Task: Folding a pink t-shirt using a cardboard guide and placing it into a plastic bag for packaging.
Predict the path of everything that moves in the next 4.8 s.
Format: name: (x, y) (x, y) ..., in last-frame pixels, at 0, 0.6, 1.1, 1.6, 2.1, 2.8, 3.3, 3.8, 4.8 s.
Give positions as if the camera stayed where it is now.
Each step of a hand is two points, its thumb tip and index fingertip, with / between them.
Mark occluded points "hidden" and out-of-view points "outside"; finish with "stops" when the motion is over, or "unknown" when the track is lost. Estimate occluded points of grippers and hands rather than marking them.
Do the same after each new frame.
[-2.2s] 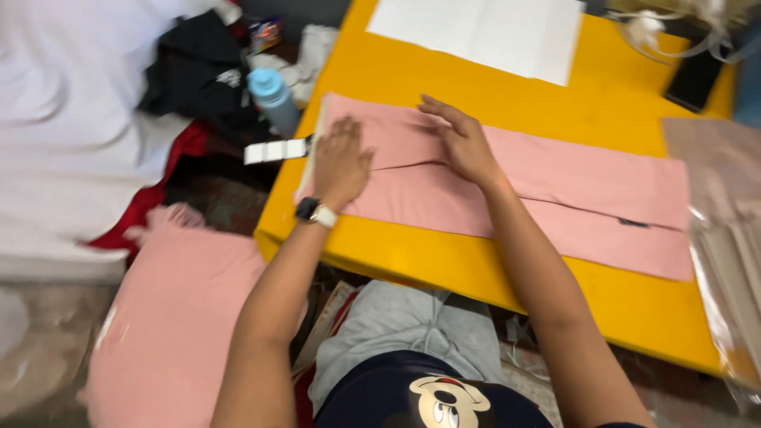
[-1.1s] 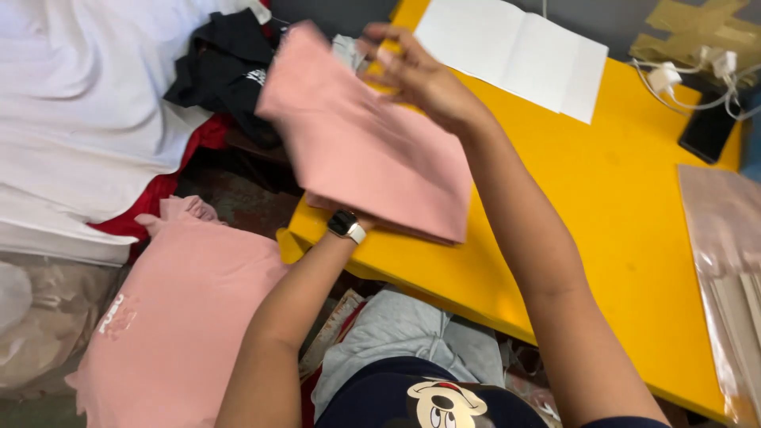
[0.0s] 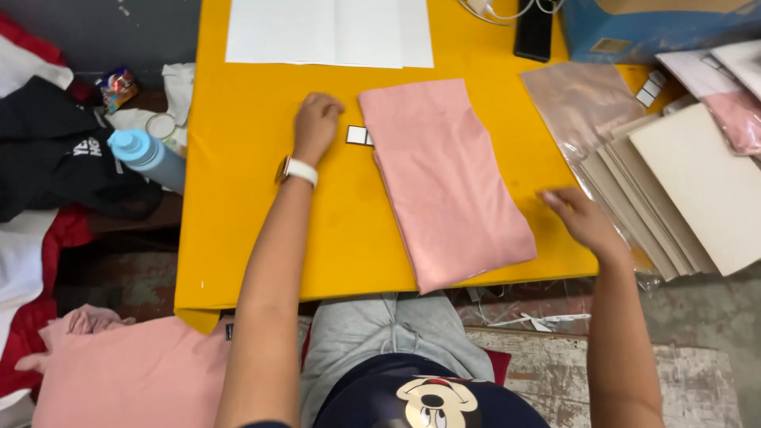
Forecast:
pink t-shirt: (442, 184) (434, 178) (439, 182) (435, 173) (434, 175) (444, 176) (426, 177) (434, 177) (448, 49)
left hand: (337, 113)/(342, 112) (375, 124)/(363, 127) (430, 150)/(432, 131) (415, 201)/(423, 175) (413, 306)/(412, 268) (381, 259)/(376, 266) (365, 108)/(348, 115) (380, 137)/(365, 146) (379, 22)/(345, 26)
right hand: (536, 193)/(539, 194) (463, 107)/(471, 105) (459, 113)/(464, 105) (454, 108)/(461, 110) (510, 244)/(507, 212) (522, 186)/(518, 180) (440, 89)/(451, 67) (464, 119)/(465, 114) unknown

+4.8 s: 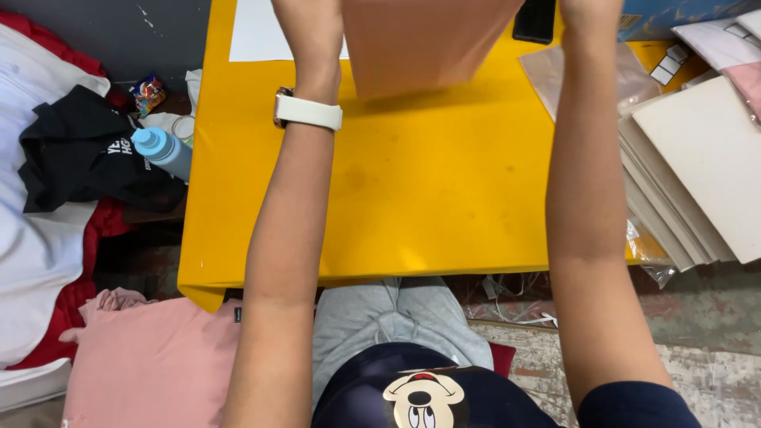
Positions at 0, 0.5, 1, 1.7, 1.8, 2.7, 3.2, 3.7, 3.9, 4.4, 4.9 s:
pink t-shirt: (422, 36) (438, 143) (438, 149) (430, 128) (425, 125) (414, 128) (433, 123) (437, 119) (438, 122) (446, 136) (457, 140)
left hand: (353, 13)/(318, 19) (396, 211)/(385, 190) (417, 184)/(423, 183) (408, 173)/(415, 174) (410, 179)/(417, 181) (496, 168)/(488, 152) (483, 157)/(488, 147) (476, 165)/(477, 163) (490, 170)/(486, 174) (492, 200)/(485, 183) (400, 212)/(399, 206)

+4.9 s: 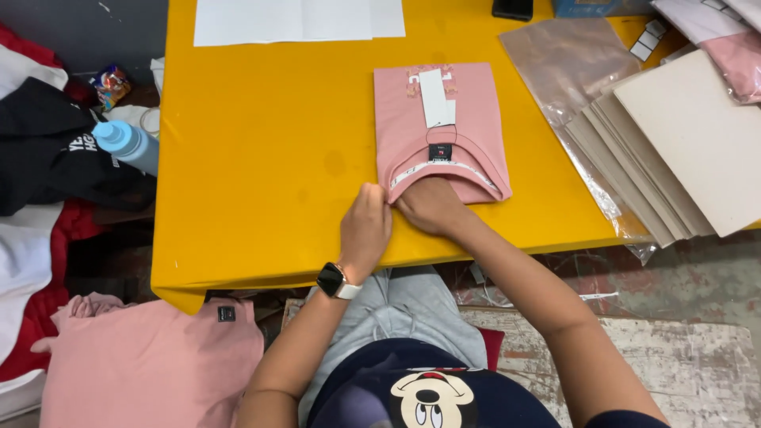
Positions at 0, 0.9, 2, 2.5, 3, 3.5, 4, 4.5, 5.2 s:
pink t-shirt: (440, 131) (442, 142) (452, 148) (479, 157) (609, 152) (539, 175) (577, 191) (596, 208) (588, 179)
white paper sheet: (291, 20) (291, 20) (291, 20) (291, 20) (347, 89) (358, 139) (359, 113) outside outside
white paper sheet: hidden hidden hidden hidden (347, 89) (357, 139) (358, 113) outside outside
left hand: (384, 207)/(382, 201) (435, 305)/(420, 268) (480, 209)/(475, 183) (462, 117)/(466, 119) (441, 188)/(437, 162) (356, 197)/(367, 187) (355, 171)/(361, 163) outside (259, 2)/outside
right hand: (394, 200)/(401, 197) (497, 295)/(477, 296) (517, 192)/(489, 192) (512, 182)/(535, 155) (628, 207)/(624, 194) (580, 208)/(577, 189) (611, 236)/(612, 240) (624, 244)/(612, 237) (618, 222)/(607, 223)

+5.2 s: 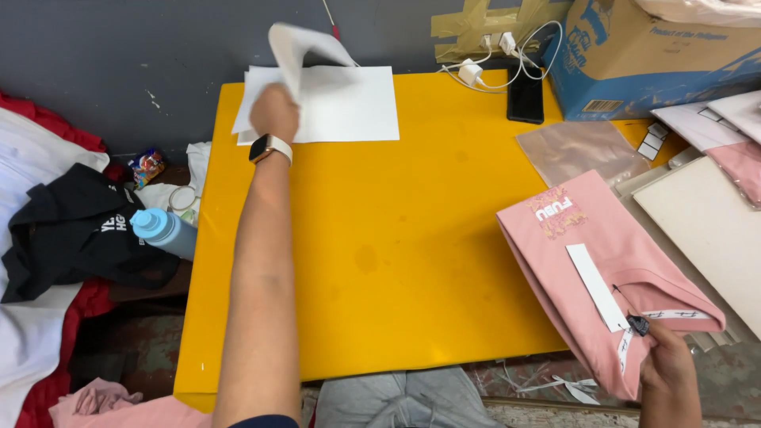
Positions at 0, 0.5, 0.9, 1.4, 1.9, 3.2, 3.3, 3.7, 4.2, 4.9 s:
pink t-shirt: (606, 279) (596, 279) (605, 282) (518, 285) (463, 273) (458, 261) (456, 263) (437, 280) (457, 297) (436, 296)
white paper sheet: (303, 50) (332, 97) (385, 130) (376, 268) (358, 260) (350, 255) (350, 255) (343, 259) (396, 275) (423, 245)
white paper sheet: (303, 50) (306, 90) (318, 114) stops
left hand: (291, 114)/(290, 109) (334, 130)/(337, 130) (373, 173)/(386, 162) (375, 281)/(372, 252) (348, 274)/(358, 230) (314, 249)/(296, 229) (317, 268)/(286, 241) (304, 264)/(290, 252) (427, 321)/(431, 314) (397, 314)/(401, 281)
right hand: (642, 320)/(630, 322) (633, 315)/(621, 304) (643, 322)/(622, 308) (565, 300)/(554, 283) (512, 270)/(502, 260) (509, 255)/(503, 245) (506, 255)/(502, 246) (491, 273)/(508, 251) (488, 272)/(490, 278) (469, 297)/(471, 260)

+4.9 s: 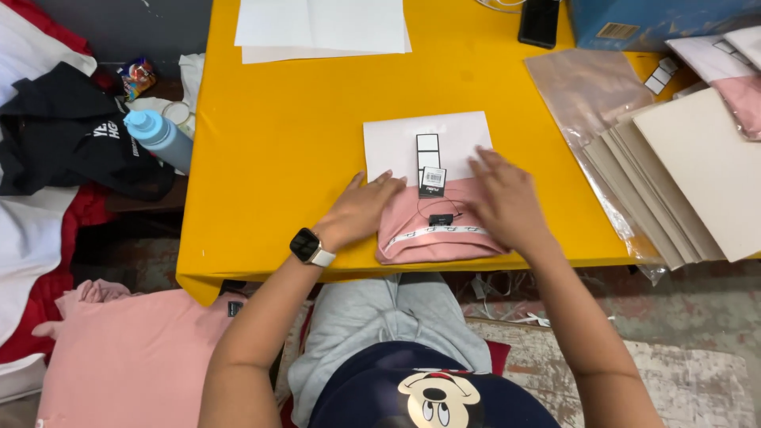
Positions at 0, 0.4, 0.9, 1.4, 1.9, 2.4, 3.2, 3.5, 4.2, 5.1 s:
white paper sheet: (426, 149) (446, 149) (429, 155) (437, 157) stops
clear plastic bag: (585, 93) (585, 93) (585, 93) (585, 93) (591, 93) (594, 81) (376, 18) (349, 23) (376, 43) (419, 38)
left hand: (394, 218)/(401, 188) (438, 142)/(432, 116) (422, 149)/(416, 128) (420, 151)/(415, 126) (416, 152)/(413, 127) (418, 155)/(414, 128) (417, 155)/(413, 130) (417, 154)/(414, 128) (410, 98)/(392, 87) (378, 83)/(386, 76)
right hand: (466, 202)/(471, 167) (449, 200)/(455, 176) (449, 131)/(451, 117) (512, 23)/(533, 22) (541, 84)/(545, 84) (574, 53)/(579, 58) outside (402, 64)/(400, 55) (436, 112)/(412, 79) (453, 85)/(451, 77)

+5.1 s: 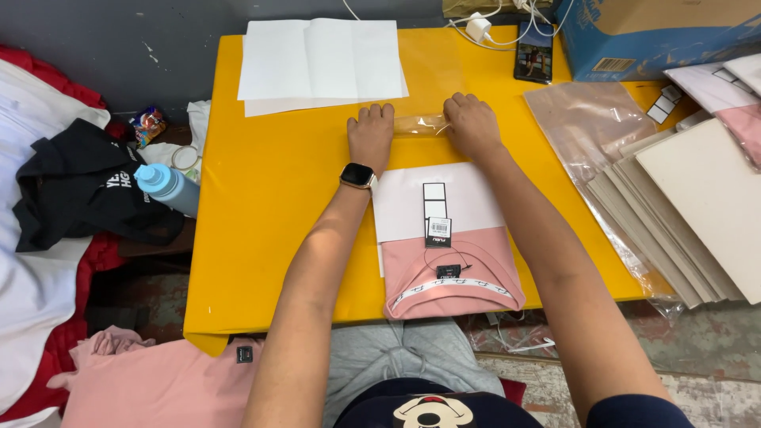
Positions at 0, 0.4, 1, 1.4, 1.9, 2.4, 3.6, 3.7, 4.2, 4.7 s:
pink t-shirt: (445, 245) (445, 245) (444, 250) (438, 251) (439, 256) (440, 258) (427, 232) (426, 229) (425, 228) (413, 221)
white paper sheet: (436, 202) (436, 202) (429, 201) (421, 207) (418, 212) (426, 215) (404, 196) (404, 194) (402, 191) (386, 183)
clear plastic bag: (416, 83) (440, 105) (441, 121) (420, 140) (398, 177) (407, 198) (407, 204) (406, 202) (414, 204) (404, 210)
left hand: (378, 127)/(385, 121) (391, 159)/(406, 152) (366, 172)/(371, 174) (351, 193)/(355, 197) (366, 247)/(368, 246) (396, 291)/(402, 276) (440, 301)/(448, 286) (444, 299)/(452, 284) (464, 306)/(481, 285) (466, 318)/(484, 298)
right hand: (453, 125)/(451, 118) (482, 161)/(472, 148) (469, 217)/(456, 195) (462, 222)/(448, 203) (469, 220)/(452, 209) (498, 331)/(487, 259) (442, 285)/(433, 255) (443, 293)/(435, 266) (467, 287)/(454, 265) (442, 258)/(423, 250)

